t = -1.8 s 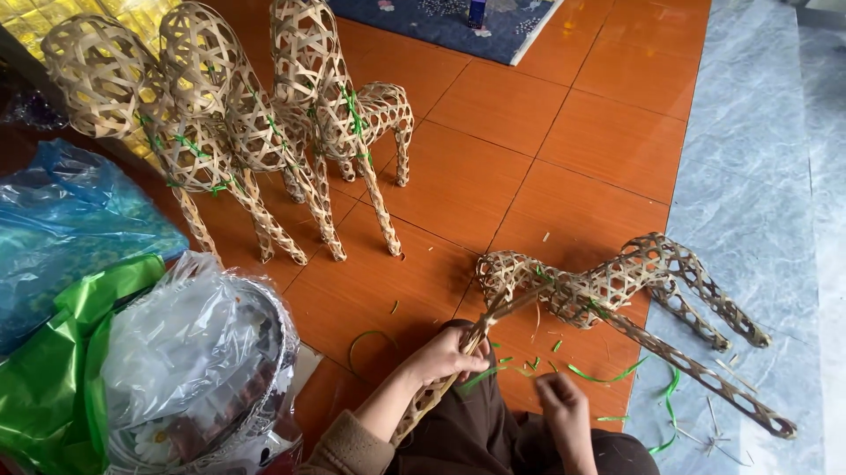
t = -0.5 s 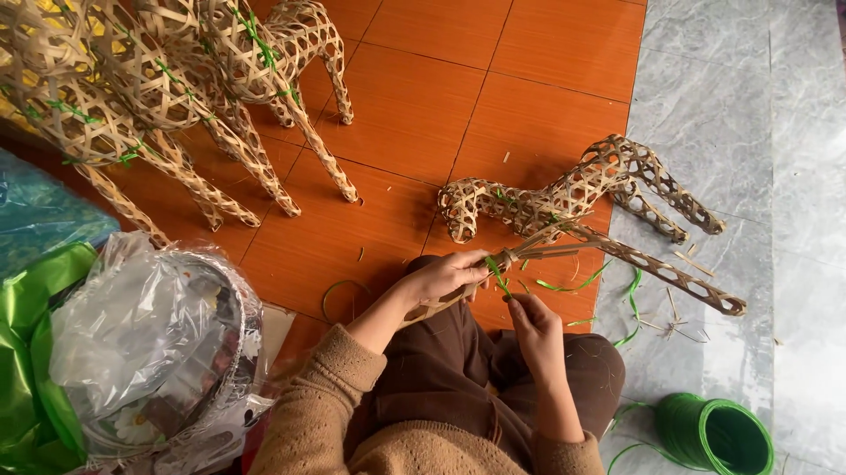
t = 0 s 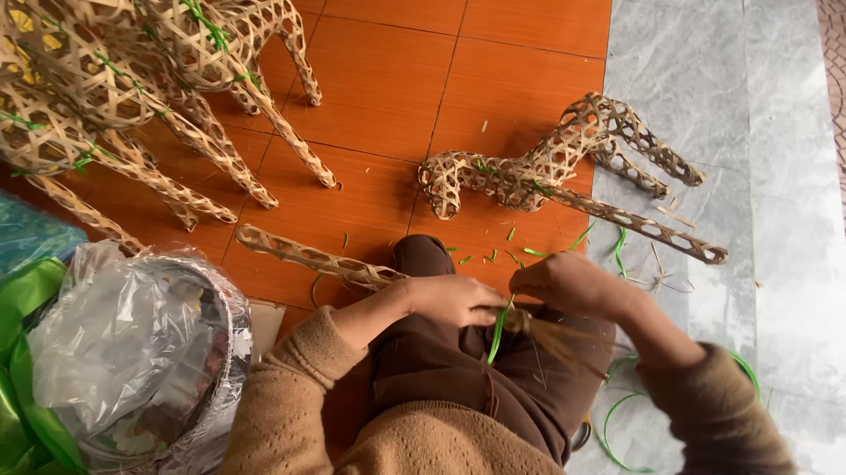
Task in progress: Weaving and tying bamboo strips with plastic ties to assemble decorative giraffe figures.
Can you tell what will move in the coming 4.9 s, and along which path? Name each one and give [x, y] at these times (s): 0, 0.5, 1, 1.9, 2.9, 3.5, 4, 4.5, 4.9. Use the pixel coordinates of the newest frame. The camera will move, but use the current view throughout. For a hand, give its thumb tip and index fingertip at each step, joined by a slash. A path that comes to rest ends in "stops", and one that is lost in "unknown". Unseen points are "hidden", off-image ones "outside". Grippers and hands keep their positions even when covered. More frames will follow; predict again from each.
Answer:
woven bamboo leg tube: [364, 273] [410, 305] [399, 357] [440, 365] [433, 364] [429, 366] [429, 369] [424, 361] [423, 362]
short green plastic tie: [498, 330] [486, 255] [471, 287] [485, 308] [462, 299] [472, 309] [464, 306] [473, 306] [480, 303]
left hand: [502, 319]/[510, 316] [500, 258]/[497, 269] [490, 299]/[486, 319] [487, 308]/[480, 312] [481, 309]/[472, 301] [481, 309]/[474, 304] [482, 305]/[474, 300] [456, 294]/[446, 297] [478, 301]/[472, 309]
right hand: [519, 292]/[518, 294] [508, 270]/[501, 283] [492, 311]/[487, 304] [494, 303]/[489, 291] [488, 309]/[482, 301] [479, 319]/[483, 320] [488, 308]/[482, 296] [498, 308]/[500, 309] [494, 301]/[499, 308]

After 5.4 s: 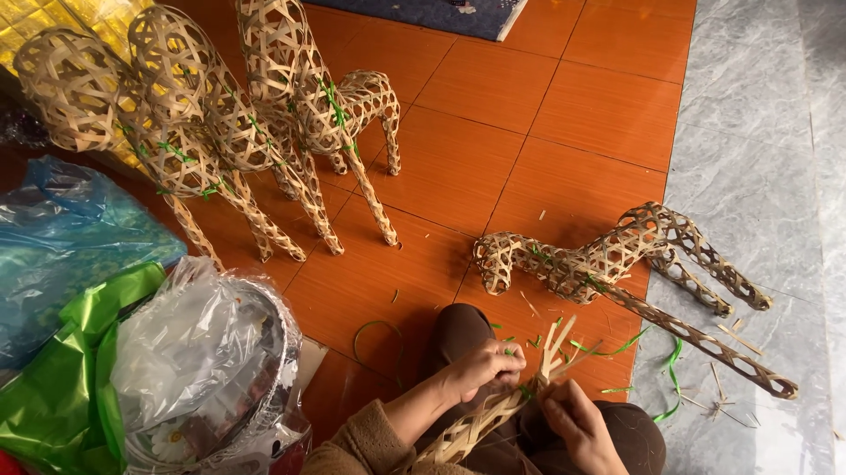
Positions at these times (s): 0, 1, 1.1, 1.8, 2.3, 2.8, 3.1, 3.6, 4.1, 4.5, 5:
woven bamboo leg tube: [465, 430] [461, 432] [460, 431] [454, 435] [453, 434] [451, 428] [456, 426] [460, 422] [455, 422] [448, 410] [452, 415]
short green plastic tie: [525, 391] hidden hidden [518, 393] [511, 395] [507, 378] [508, 380] [513, 375] [508, 374] [492, 360] [504, 366]
left hand: [521, 367]/[513, 371] [528, 383]/[525, 376] [523, 390]/[514, 375] [522, 378]/[525, 369] [521, 378]/[509, 376] [504, 368]/[503, 368] [505, 371]/[504, 370] [504, 367]/[496, 366] [500, 380]/[489, 368] [507, 343]/[523, 348] [528, 350]/[530, 352]
right hand: [546, 403]/[553, 413] [538, 395]/[536, 390] [528, 404]/[521, 399] [527, 385]/[525, 376] [525, 386]/[520, 370] [528, 370]/[525, 363] [521, 377]/[517, 368] [528, 375]/[531, 383] [487, 398]/[478, 393] [477, 382]/[471, 387] [523, 338]/[530, 327]

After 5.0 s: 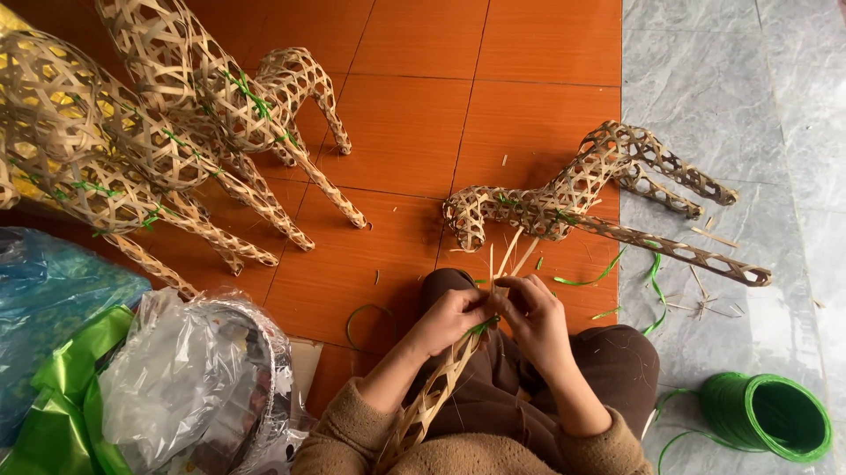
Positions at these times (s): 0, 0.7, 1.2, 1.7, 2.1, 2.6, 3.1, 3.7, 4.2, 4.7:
woven bamboo leg tube: [438, 388] [439, 387] [440, 386] [431, 380] [422, 376] [431, 328] [441, 206] [387, 169] [372, 209] [367, 262]
woven bamboo giraffe figure: [578, 186] [578, 186] [578, 186] [578, 186] [578, 186] [578, 186] [578, 186] [578, 186] [574, 175] [615, 128]
short green plastic tie: [481, 327] [482, 328] [480, 328] [489, 320] [489, 324] [497, 294] [423, 163] [376, 151] hidden hidden
left hand: [500, 306]/[504, 308] [501, 299]/[504, 310] [496, 299]/[508, 305] [499, 291]/[501, 313] [503, 304]/[503, 318] [519, 271]/[522, 286] [386, 105]/[434, 89] [349, 123]/[361, 101] [367, 154]/[368, 133] [466, 199]/[483, 186]
right hand: [492, 297]/[497, 284] [510, 288]/[512, 290] [502, 294]/[506, 288] [516, 287]/[523, 290] [516, 290]/[534, 264] [513, 254]/[523, 253] [450, 278]/[466, 245] [503, 242]/[505, 226] [542, 208]/[550, 187] [648, 174]/[677, 137]

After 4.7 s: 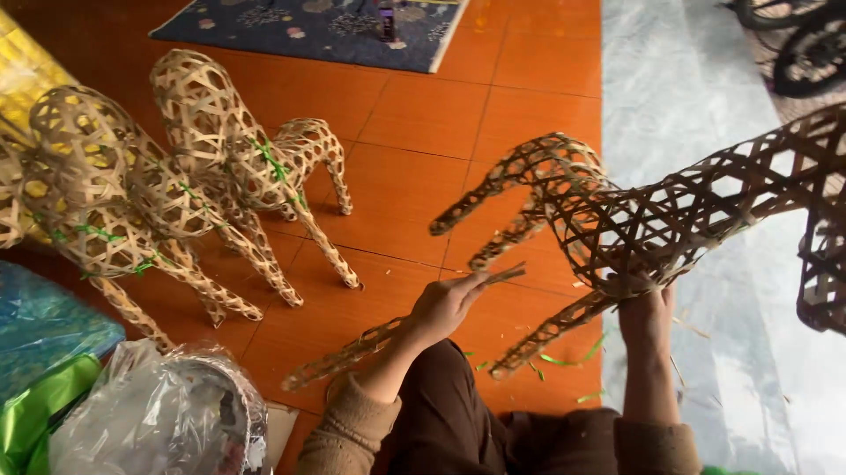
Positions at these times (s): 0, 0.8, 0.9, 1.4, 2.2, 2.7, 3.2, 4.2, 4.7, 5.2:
woven bamboo leg tube: [377, 340] [382, 359] [387, 365] [419, 349] [436, 300] [428, 300] [425, 301] [457, 338] [437, 347] [537, 295]
woven bamboo giraffe figure: [608, 231] [580, 289] [573, 290] [553, 287] [542, 275] [544, 277] [542, 281] [601, 271] [616, 280] [618, 253]
short green plastic tie: hidden hidden hidden hidden hidden [502, 296] [501, 299] [564, 289] [584, 312] [597, 275]
left hand: [477, 287]/[493, 277] [523, 324]/[527, 320] [518, 319]/[520, 317] [507, 305]/[506, 305] [514, 301]/[508, 295] [513, 302]/[504, 292] [509, 308]/[501, 291] [552, 308]/[550, 284] [567, 325]/[565, 308] [563, 297]/[553, 295]
right hand: [637, 274]/[661, 245] [631, 346]/[605, 317] [608, 343]/[594, 316] [563, 327]/[566, 313] [552, 321]/[559, 299] [550, 322]/[552, 301] [556, 319]/[559, 297] [627, 309]/[635, 289] [650, 314]/[648, 298] [633, 291]/[633, 274]

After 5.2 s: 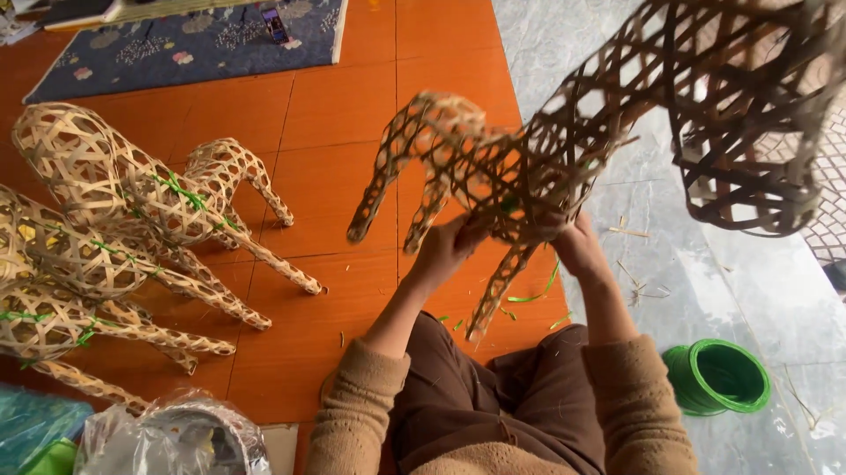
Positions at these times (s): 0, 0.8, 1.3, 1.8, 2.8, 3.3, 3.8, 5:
woven bamboo leg tube: [463, 240] [463, 270] [485, 255] [489, 237] [475, 257] [468, 273] [463, 272] [459, 281]
woven bamboo giraffe figure: [516, 178] [528, 207] [538, 206] [536, 200] [524, 203] [519, 205] [515, 200] [503, 194]
short green plastic tie: [509, 205] [496, 226] [512, 221] [533, 219] hidden hidden hidden hidden
left hand: [485, 234]/[477, 235] [482, 238]/[485, 242] [502, 233]/[502, 241] [505, 232]/[503, 240] [494, 221]/[496, 238] [486, 220]/[491, 244] [477, 218]/[485, 239] [476, 222]/[480, 245]
right hand: [543, 209]/[539, 194] [548, 234]/[550, 218] [548, 228]/[552, 213] [544, 226]/[543, 215] [586, 253]/[559, 243] [540, 259]/[531, 242] [581, 134]/[583, 121] [514, 113]/[516, 102]

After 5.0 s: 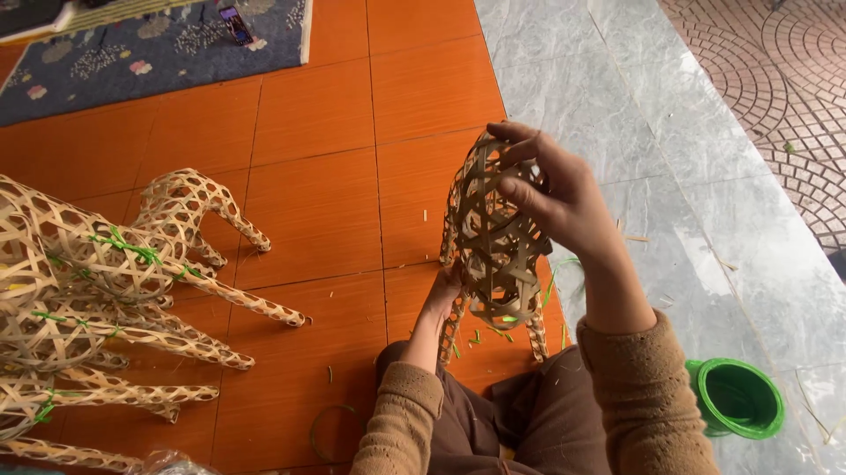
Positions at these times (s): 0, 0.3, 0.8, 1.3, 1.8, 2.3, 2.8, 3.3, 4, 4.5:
woven bamboo leg tube: [451, 325] [450, 325] [449, 321] [453, 314] [454, 312] [465, 294] [379, 318] [393, 421] [419, 465] [425, 444]
woven bamboo giraffe figure: [492, 244] [492, 242] [496, 232] [496, 227] [500, 232] [506, 206] [369, 167] [405, 317] [417, 333] [416, 337]
long green plastic tie: [588, 291] [588, 291] [588, 291] [588, 291] [588, 291] [588, 291] [588, 291] [575, 289] [523, 360] [495, 412]
left hand: [465, 256]/[472, 282] [459, 253]/[469, 278] [456, 259]/[469, 282] [459, 252]/[473, 280] [459, 248]/[474, 281] [476, 246]/[488, 255] [414, 229]/[418, 227] [425, 336]/[428, 352] [438, 355]/[436, 360] [438, 378]/[445, 378]
right hand: [498, 188]/[500, 167] [536, 219]/[526, 154] [570, 204]/[568, 121] [534, 297]/[514, 266] [531, 276]/[525, 244] [549, 206]/[544, 192] [535, 341]/[533, 324] [581, 302]/[581, 302] [471, 381]/[473, 379] [452, 380]/[459, 394]

